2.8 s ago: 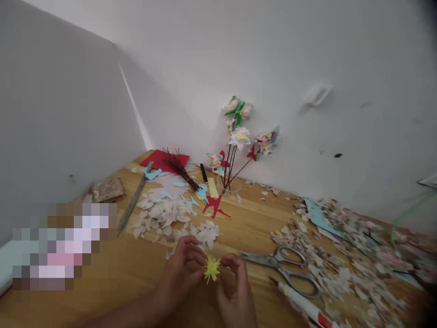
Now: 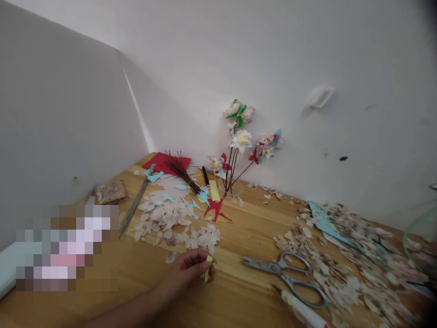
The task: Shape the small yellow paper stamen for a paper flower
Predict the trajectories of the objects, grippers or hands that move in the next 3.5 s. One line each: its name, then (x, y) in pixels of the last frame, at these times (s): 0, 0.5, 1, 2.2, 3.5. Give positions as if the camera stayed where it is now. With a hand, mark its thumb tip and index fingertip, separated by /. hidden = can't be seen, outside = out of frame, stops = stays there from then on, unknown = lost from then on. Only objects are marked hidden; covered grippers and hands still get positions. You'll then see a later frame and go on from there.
white hot glue gun: (305, 311) hidden hidden (262, 220) (268, 224)
silver metal scissors: (281, 271) (281, 271) (281, 271) (281, 271) (300, 279)
left hand: (210, 262)/(212, 263) (214, 274)/(216, 271) (215, 270)/(214, 263) (215, 269)/(215, 269) (211, 263)/(208, 259)

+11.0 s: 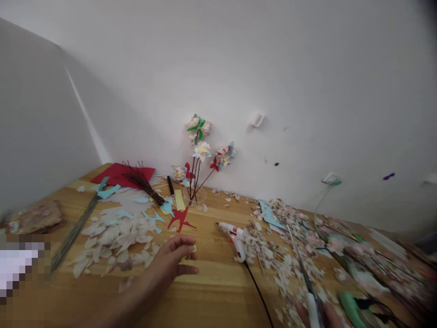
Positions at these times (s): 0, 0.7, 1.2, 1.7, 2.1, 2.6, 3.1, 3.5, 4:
yellow fringed paper stamen: (193, 250) (181, 281) (180, 300) (179, 298) (176, 291) (171, 294) (166, 290) (163, 285) (173, 301)
left hand: (197, 246)/(194, 243) (188, 263)/(185, 266) (189, 272)/(186, 279) (186, 274)/(183, 274) (185, 272)/(181, 272) (182, 266)/(180, 278) (186, 281)/(186, 285) (183, 277)/(182, 277) (188, 272)/(185, 285)

